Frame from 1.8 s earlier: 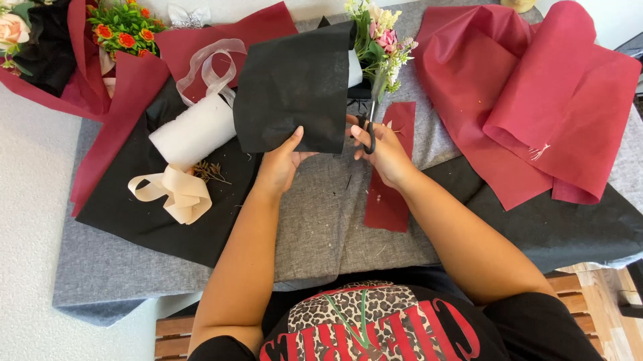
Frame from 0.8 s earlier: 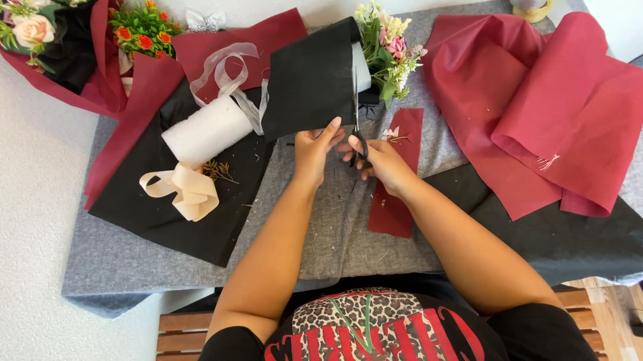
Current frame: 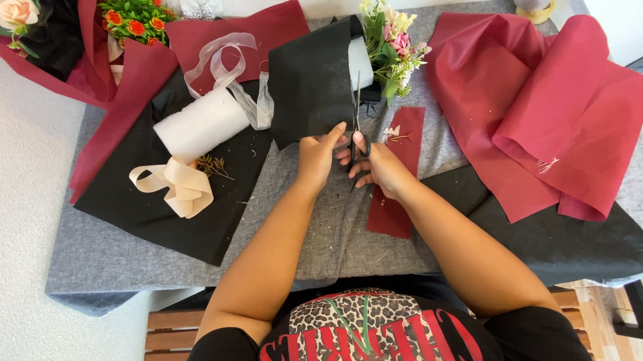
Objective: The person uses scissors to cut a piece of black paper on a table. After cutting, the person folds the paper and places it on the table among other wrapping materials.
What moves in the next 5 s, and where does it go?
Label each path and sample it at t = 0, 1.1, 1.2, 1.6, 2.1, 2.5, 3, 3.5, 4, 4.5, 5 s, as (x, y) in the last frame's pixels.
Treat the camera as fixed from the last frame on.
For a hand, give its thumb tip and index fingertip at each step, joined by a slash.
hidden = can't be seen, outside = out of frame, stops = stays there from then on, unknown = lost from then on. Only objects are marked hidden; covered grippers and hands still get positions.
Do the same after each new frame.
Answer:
black paper sheet: (311, 82) (295, 88) (295, 88) (300, 91) (302, 91) (304, 89) (306, 89) (306, 91) (301, 94) stops
black-handled scissors: (357, 130) (350, 140) (349, 141) (348, 143) (350, 141) (349, 141) (350, 139) (351, 140) (346, 145) (342, 150) (342, 150)
left hand: (343, 129)/(335, 126) (328, 117)/(322, 117) (330, 118)/(323, 118) (336, 124)/(329, 123) (335, 124)/(331, 128) (335, 126)/(330, 126) (338, 128)/(331, 126) (332, 125)/(332, 130) (325, 118)/(305, 118) (322, 114)/(294, 114) (323, 115)/(296, 111)
right hand: (353, 131)/(341, 157) (339, 153)/(341, 165) (339, 154)/(341, 166) (337, 156)/(343, 170) (338, 155)/(345, 171) (338, 155)/(346, 171) (339, 153)/(348, 171) (339, 153)/(346, 169) (336, 159)/(343, 174) (333, 164)/(339, 178) (333, 163)/(339, 179)

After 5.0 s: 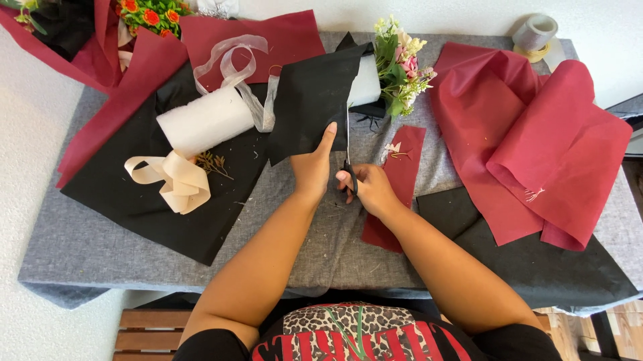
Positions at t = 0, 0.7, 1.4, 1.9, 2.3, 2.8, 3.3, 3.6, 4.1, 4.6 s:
left hand: (334, 125)/(305, 118) (335, 125)/(311, 119) (335, 117)/(333, 134) (332, 119)/(329, 131) (327, 122)/(296, 116) (331, 125)/(300, 112) (330, 125)/(298, 111) (329, 124)/(299, 113) (330, 142)/(310, 137) (328, 143)/(314, 138)

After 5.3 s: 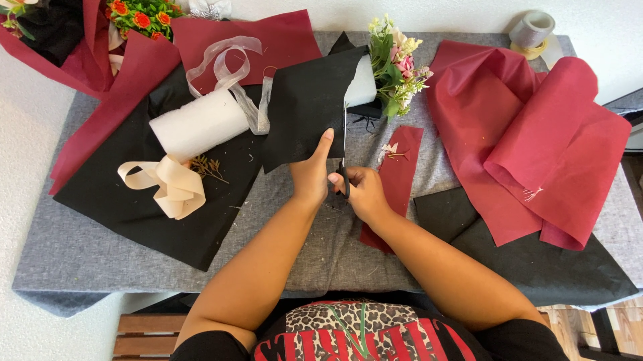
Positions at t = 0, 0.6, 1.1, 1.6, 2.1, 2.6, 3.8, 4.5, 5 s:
black paper sheet: (306, 108) (309, 110) (309, 109) (308, 109) (311, 106) (316, 107) (323, 111) stops
black-handled scissors: (344, 162) (345, 162) (345, 161) (354, 149) (383, 140) (384, 143) (399, 135) (421, 132) (406, 129)
left hand: (331, 131)/(303, 124) (335, 134)/(307, 125) (334, 133)/(307, 124) (332, 131)/(306, 123) (337, 133)/(311, 128) (342, 134)/(318, 128) (352, 146)/(326, 131) stops
right hand: (329, 173)/(336, 191) (330, 171)/(338, 189) (330, 170)/(338, 191) (341, 161)/(339, 180) (353, 148)/(348, 157) (350, 154)/(353, 157) (362, 143)/(366, 145) (383, 129)/(384, 131) (378, 132)/(371, 136)

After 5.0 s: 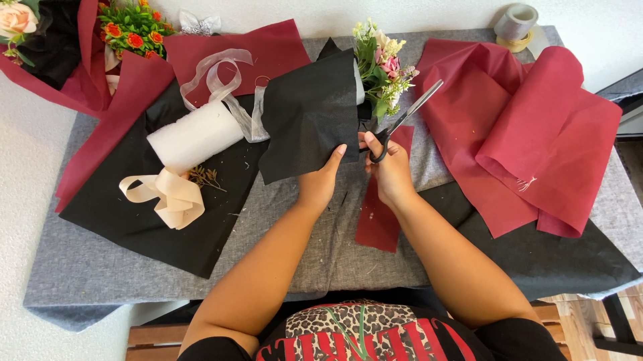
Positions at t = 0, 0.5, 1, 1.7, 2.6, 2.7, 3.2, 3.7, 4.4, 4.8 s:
black paper sheet: (312, 117) (299, 115) (309, 117) (304, 115) (318, 115) (317, 114) (276, 111) (269, 100) (287, 101) (291, 104)
black-handled scissors: (393, 127) (391, 130) (401, 128) (405, 131) (399, 125) (398, 124) (374, 123) (349, 164) (383, 142) (383, 141)
left hand: (340, 148)/(316, 136) (332, 147)/(306, 138) (345, 153)/(320, 136) (338, 154)/(312, 136) (307, 143)/(296, 141) (301, 136)/(296, 135) (251, 146)/(261, 141) (233, 136)/(247, 142) (299, 126)/(274, 112) (306, 135)/(281, 119)
right hand: (366, 133)/(360, 136) (360, 139)/(357, 136) (363, 136)/(365, 134) (364, 136)/(368, 140) (366, 135)/(369, 145) (366, 134)/(368, 145) (363, 132)/(361, 141) (368, 160)/(364, 145) (399, 148)/(402, 135) (400, 147)/(404, 136)

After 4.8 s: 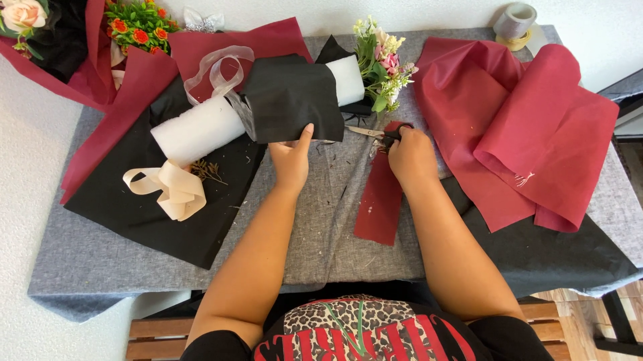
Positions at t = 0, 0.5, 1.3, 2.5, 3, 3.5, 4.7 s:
black paper sheet: (292, 100) (301, 108) (293, 128) (329, 150) (314, 158) (323, 152) (327, 161)
left hand: (307, 130)/(282, 115) (331, 145)/(310, 123) (305, 135)/(310, 129) (310, 129)/(309, 113) (259, 116)/(273, 102) (271, 109)/(262, 101) (292, 116)/(286, 99)
right hand: (399, 143)/(403, 132) (362, 145)/(371, 101) (334, 165)/(332, 167) (336, 221)/(360, 213) (335, 197)/(347, 198) (386, 129)/(393, 150) (393, 129)/(375, 160)

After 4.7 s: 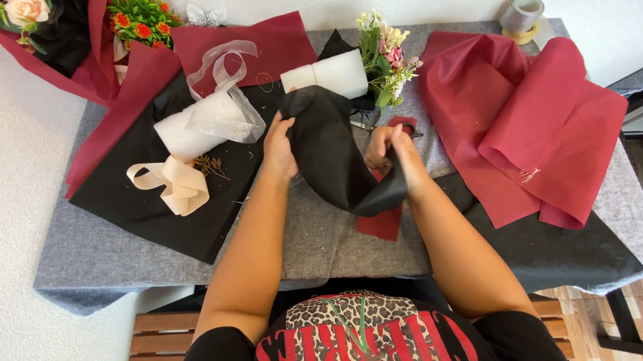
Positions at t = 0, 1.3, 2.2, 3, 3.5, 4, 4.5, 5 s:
black paper sheet: (332, 155) (327, 148) (331, 144) (339, 153) (365, 143) (385, 136) (404, 114) (385, 105)
left hand: (296, 110)/(290, 93) (300, 116)/(289, 98) (299, 122)/(286, 94) (310, 122)/(289, 92) (343, 148)/(337, 99) (345, 138)/(347, 103) (328, 108)/(328, 101) (321, 115)/(315, 108)
right hand: (398, 123)/(380, 155) (377, 147)/(369, 188) (397, 135)/(385, 151) (361, 148)/(360, 140) (401, 115)/(399, 122) (428, 107)/(418, 104) (449, 107)/(417, 96) (455, 106)/(424, 96)

